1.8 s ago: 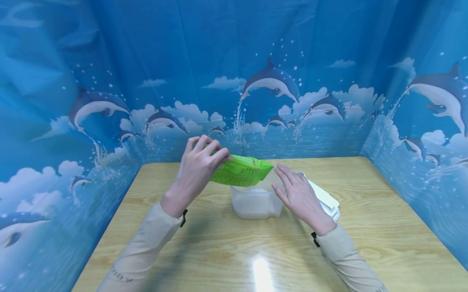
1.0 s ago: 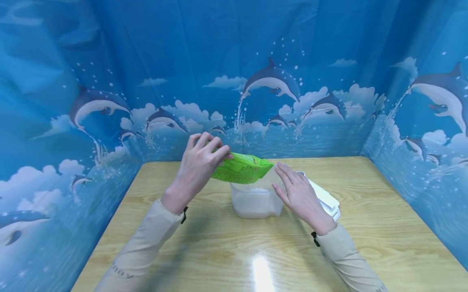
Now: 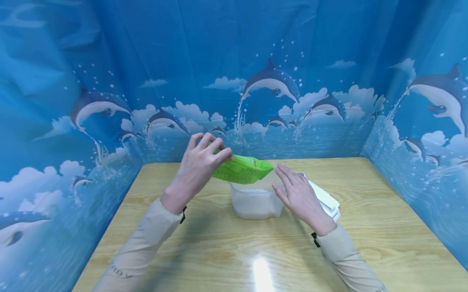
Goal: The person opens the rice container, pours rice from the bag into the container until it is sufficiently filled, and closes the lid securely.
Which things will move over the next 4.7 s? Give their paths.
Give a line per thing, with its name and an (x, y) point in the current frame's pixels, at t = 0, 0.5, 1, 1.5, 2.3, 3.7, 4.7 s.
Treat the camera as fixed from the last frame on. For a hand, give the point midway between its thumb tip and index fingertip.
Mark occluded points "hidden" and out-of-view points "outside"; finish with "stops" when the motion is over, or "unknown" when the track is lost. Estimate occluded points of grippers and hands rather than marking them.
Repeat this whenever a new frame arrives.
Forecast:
green rice bag: (237, 169) (239, 172) (239, 171) (238, 171) (231, 170) (206, 171) (202, 190)
left hand: (229, 159) (231, 162) (231, 161) (231, 162) (217, 161) (185, 178) (184, 193)

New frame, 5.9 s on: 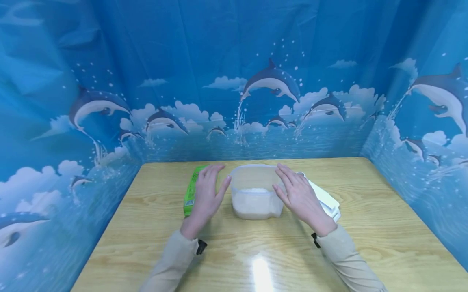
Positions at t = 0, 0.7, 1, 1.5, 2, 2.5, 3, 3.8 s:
white container lid with cup: (323, 197) (323, 197) (323, 197) (323, 197) (323, 197) (323, 197) (323, 197) (303, 193)
left hand: (226, 171) (239, 179) (239, 179) unknown
right hand: (275, 178) (275, 178) (275, 178) (274, 178) (278, 175) (308, 178) (316, 194) (316, 191)

